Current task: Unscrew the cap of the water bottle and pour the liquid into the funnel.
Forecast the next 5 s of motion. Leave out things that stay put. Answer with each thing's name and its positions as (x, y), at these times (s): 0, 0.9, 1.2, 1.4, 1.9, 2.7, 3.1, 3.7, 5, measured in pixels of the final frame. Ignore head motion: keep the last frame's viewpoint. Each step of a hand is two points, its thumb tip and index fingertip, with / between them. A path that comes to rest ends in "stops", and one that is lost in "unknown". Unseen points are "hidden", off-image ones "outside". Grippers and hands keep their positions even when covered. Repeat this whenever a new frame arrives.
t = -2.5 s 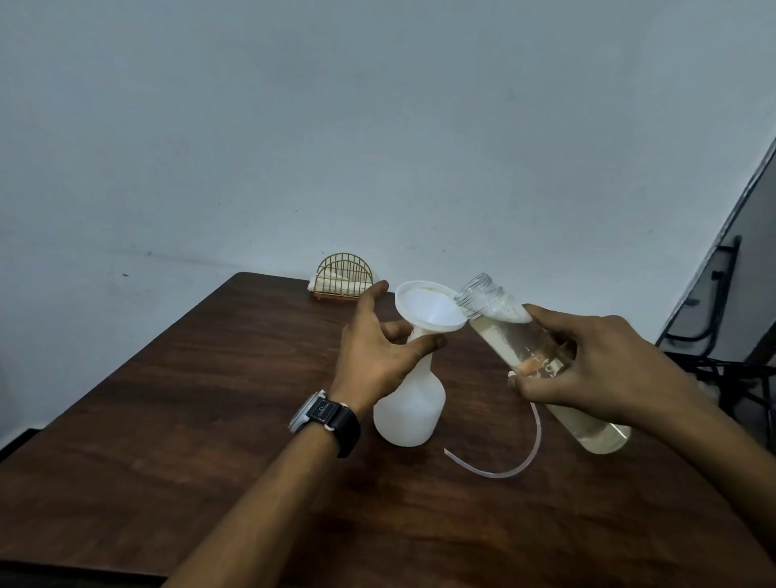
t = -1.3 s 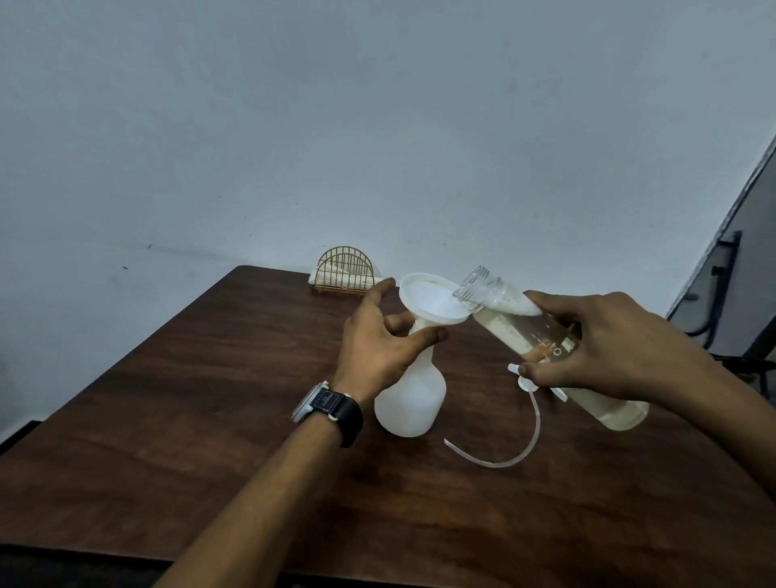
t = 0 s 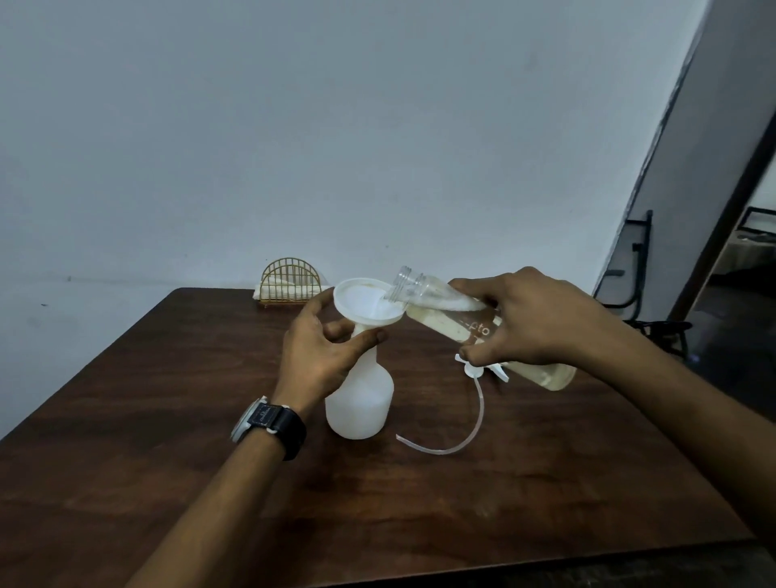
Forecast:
right hand: (465, 354)/(457, 310) (469, 343)/(450, 299) (469, 341)/(447, 295) (463, 343)/(441, 290) (465, 339)/(436, 282) (465, 340)/(437, 281) (463, 339)/(435, 276) (464, 335)/(435, 275) (459, 335)/(433, 267)

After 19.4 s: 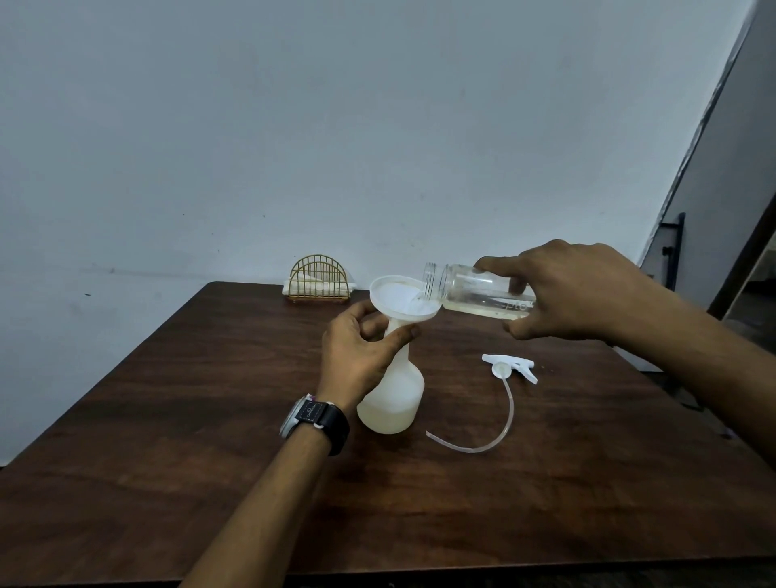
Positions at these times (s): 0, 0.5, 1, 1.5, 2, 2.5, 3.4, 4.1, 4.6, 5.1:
right hand: (505, 320)/(467, 261) (508, 317)/(467, 260) (505, 317)/(465, 260) (502, 316)/(463, 255) (502, 314)/(464, 254) (502, 309)/(465, 254) (502, 307)/(463, 249) (504, 302)/(461, 249) stops

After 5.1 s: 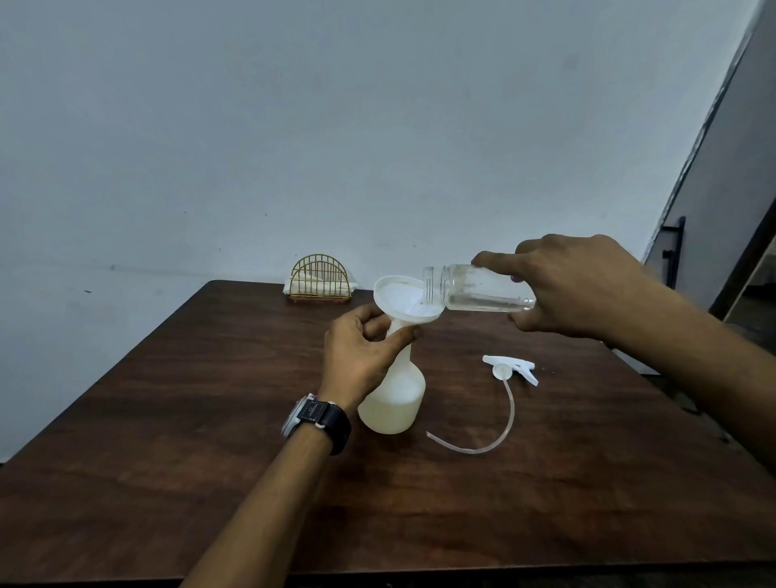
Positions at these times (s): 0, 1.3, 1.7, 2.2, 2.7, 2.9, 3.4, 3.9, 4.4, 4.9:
clear plastic water bottle: (519, 290) (518, 288) (519, 288) (516, 283) (516, 280) (515, 279) (510, 259) (481, 229) (459, 208) (459, 210)
right hand: (509, 300)/(466, 248) (503, 296)/(465, 247) (500, 295)/(464, 249) (504, 289)/(463, 244) (505, 287)/(463, 242) (503, 284)/(463, 242) (508, 278)/(453, 245) (491, 235)/(437, 239) (449, 216)/(421, 235) (450, 213)/(423, 229)

